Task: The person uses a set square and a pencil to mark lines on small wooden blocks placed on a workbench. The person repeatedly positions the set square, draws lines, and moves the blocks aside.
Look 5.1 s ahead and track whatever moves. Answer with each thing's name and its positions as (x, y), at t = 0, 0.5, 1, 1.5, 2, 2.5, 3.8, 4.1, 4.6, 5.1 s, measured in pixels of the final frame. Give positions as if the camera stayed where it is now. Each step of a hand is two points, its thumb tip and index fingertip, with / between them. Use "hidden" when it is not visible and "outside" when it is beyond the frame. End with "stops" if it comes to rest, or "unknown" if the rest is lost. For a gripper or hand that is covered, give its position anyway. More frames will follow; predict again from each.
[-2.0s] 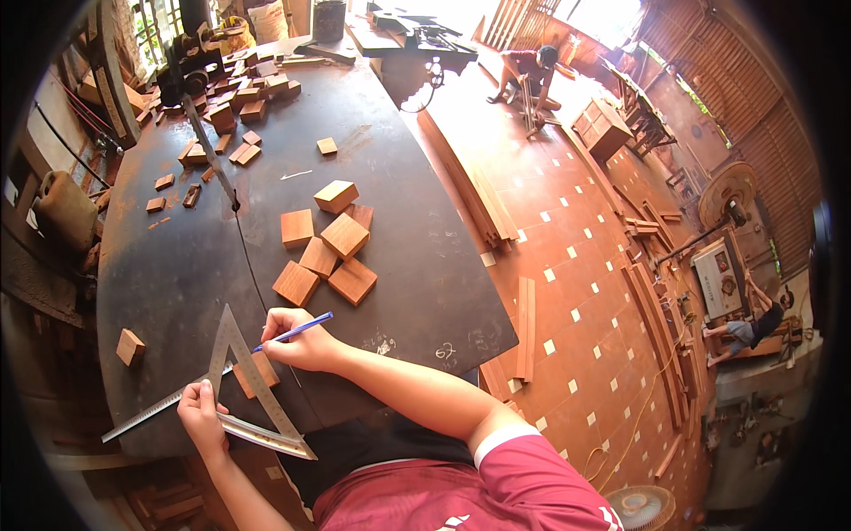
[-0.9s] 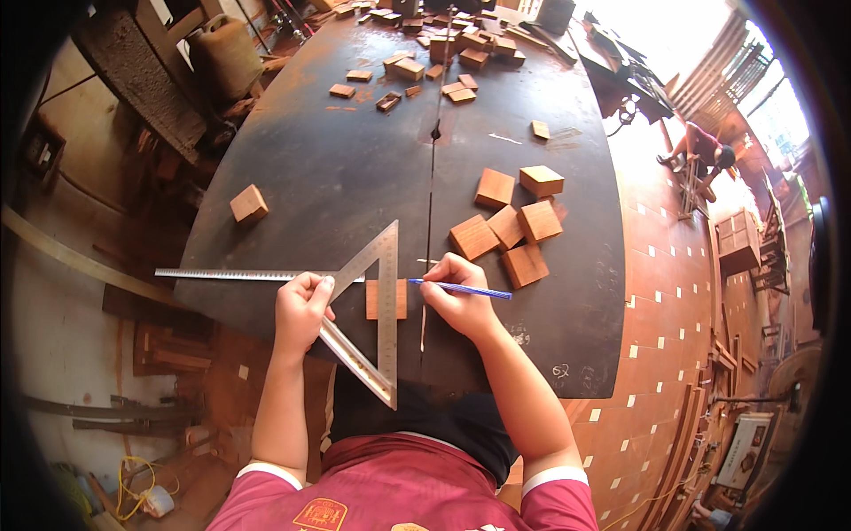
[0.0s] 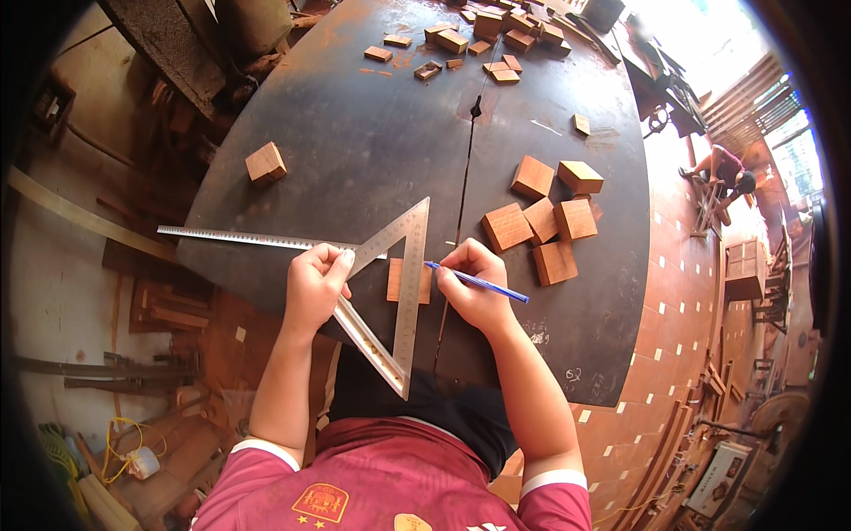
metal triangular set square: (410, 291) (410, 292) (411, 293) (411, 293) (407, 292) (369, 289) (382, 289) (380, 289) (389, 291) (400, 293)
blue pen: (476, 281) (475, 287) (475, 287) (473, 299) (500, 304) (458, 285) (608, 328) (526, 318) (488, 317) (481, 295)
square wooden block: (408, 281) (408, 281) (408, 281) (408, 281) (408, 281) (408, 281) (617, 272) (483, 285) (444, 287) (441, 287)
left hand: (348, 252)/(350, 268) (349, 252)/(350, 268) (349, 253)/(351, 269) (350, 253)/(352, 269) (343, 254)/(346, 270) (314, 245)/(317, 259) (319, 243)/(322, 258) (321, 244)/(324, 257) (324, 246)/(328, 261) (332, 250)/(337, 262)
right hand: (438, 268)/(446, 271) (436, 271)/(443, 272) (437, 271)/(444, 272) (435, 281)/(444, 284) (453, 296)/(462, 299) (424, 302)/(440, 252) (629, 296)/(594, 266) (486, 300)/(504, 281) (456, 297)/(474, 277) (448, 285)/(466, 259)

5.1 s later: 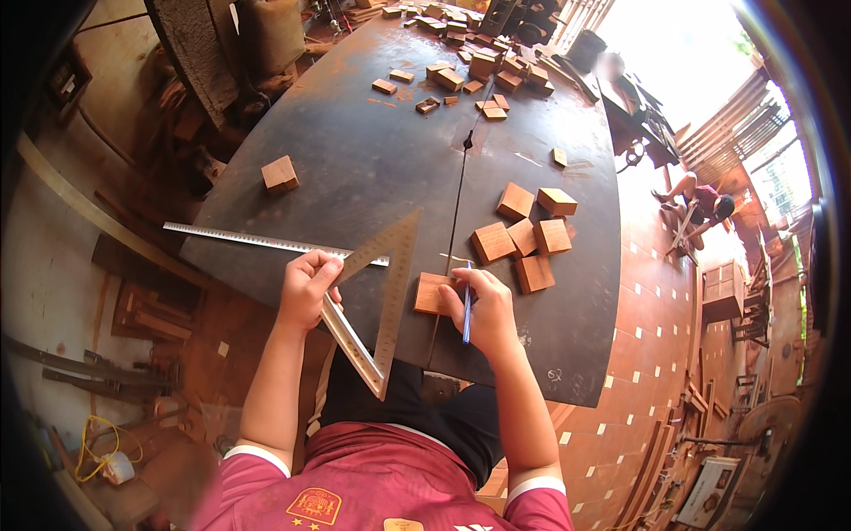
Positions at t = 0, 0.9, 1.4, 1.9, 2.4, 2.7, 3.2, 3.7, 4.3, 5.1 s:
metal triangular set square: (396, 299) (404, 301) (389, 303) (392, 308) (385, 226) (377, 196) stops
blue pen: (468, 303) (453, 304) (460, 308) (451, 310) (472, 297) (468, 299) (464, 302) (446, 306) (467, 334) (428, 405)
long steel ruler: (271, 243) (271, 243) (271, 243) (271, 243) (271, 243) (271, 243) (266, 252) (321, 326) (313, 260) (312, 252)
left hand: (336, 258)/(339, 270) (349, 263)/(349, 276) (329, 270)/(331, 285) (333, 270)/(332, 284) (318, 206)/(324, 221) (322, 188)/(321, 199) (303, 255)/(295, 248) (334, 291)/(327, 294) (291, 147)/(289, 153) (279, 155)/(278, 162)
right hand: (439, 293)/(455, 271) (428, 317)/(441, 274) (423, 327)/(452, 285) (427, 337)/(439, 282) (438, 309)/(471, 274) (433, 313)/(466, 276) (429, 316)/(461, 279) (412, 312)/(448, 281) (427, 319)/(442, 307) (387, 400)/(394, 397)

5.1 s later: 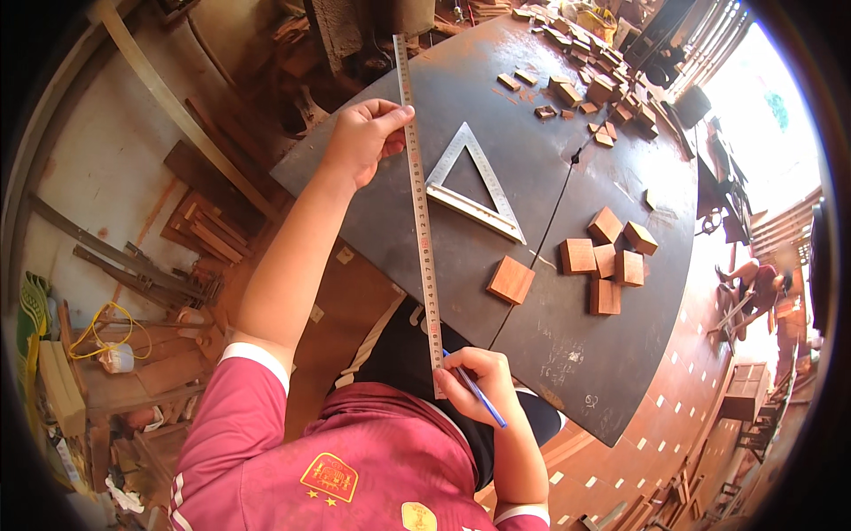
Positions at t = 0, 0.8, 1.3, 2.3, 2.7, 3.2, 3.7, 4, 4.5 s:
blue pen: (475, 389) (511, 351) (550, 296) (524, 309) (556, 309) (547, 300) (540, 291) stops
square wooden block: (511, 280) (511, 280) (511, 280) (497, 297) stops
long steel ruler: (420, 206) (490, 186) (506, 153) (506, 166) (506, 167) (506, 168) (506, 180) stops
left hand: (410, 108)/(407, 115) (463, 295)/(465, 298) (484, 245)/(480, 251) (486, 242)/(482, 251) (486, 243)/(481, 251) (484, 251)/(478, 257) stops
right hand: (438, 372)/(445, 371) (465, 318)/(469, 318) (511, 292)/(537, 264) (494, 318)/(514, 281) (523, 293)/(527, 272) (513, 289)/(514, 286) (506, 283)/(506, 282) stops

